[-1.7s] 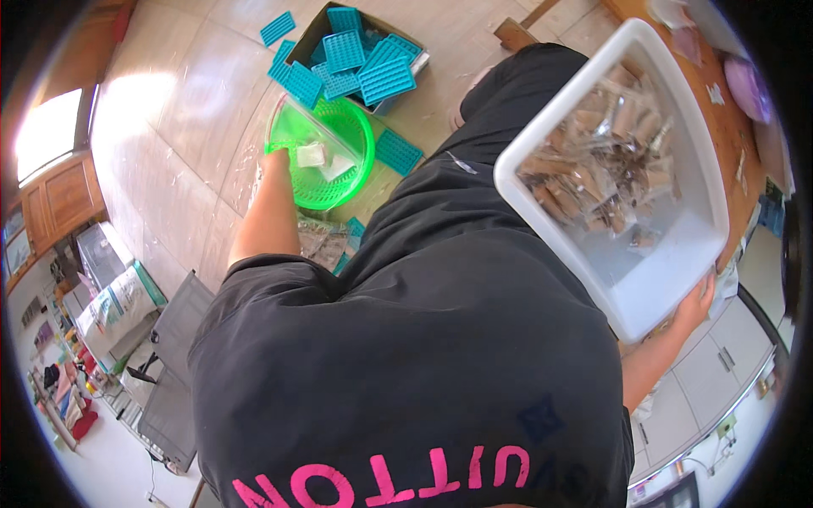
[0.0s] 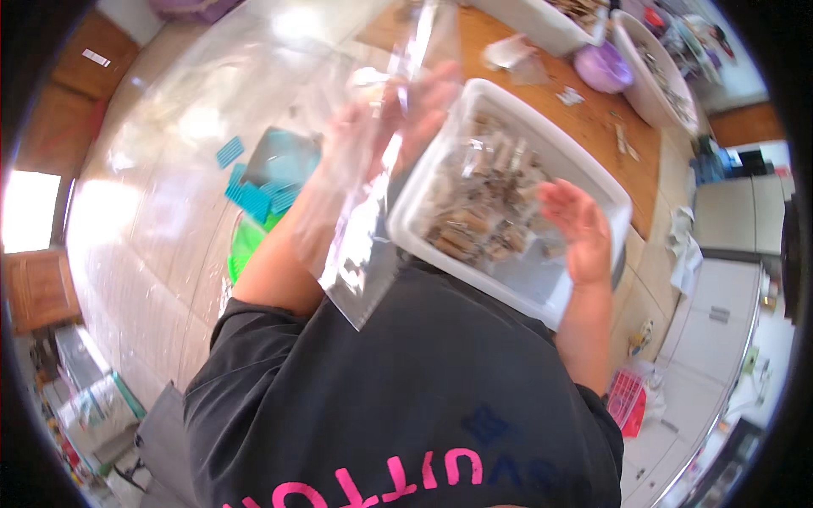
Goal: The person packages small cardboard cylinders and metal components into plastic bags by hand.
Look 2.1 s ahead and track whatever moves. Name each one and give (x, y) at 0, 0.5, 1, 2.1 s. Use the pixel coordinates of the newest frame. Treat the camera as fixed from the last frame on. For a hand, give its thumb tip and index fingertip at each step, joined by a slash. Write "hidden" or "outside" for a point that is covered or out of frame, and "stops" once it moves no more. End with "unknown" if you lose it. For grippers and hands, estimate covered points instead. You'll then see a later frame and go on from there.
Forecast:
large clear plastic bag: (371, 171) (602, 188) (625, 229) (564, 190)
left hand: (383, 84)/(422, 85) (550, 66)/(596, 125) (647, 200)/(625, 213) (548, 171)/(550, 170)
right hand: (593, 201)/(559, 183) (644, 242)/(641, 236) (602, 280)/(607, 264) (543, 177)/(568, 170)

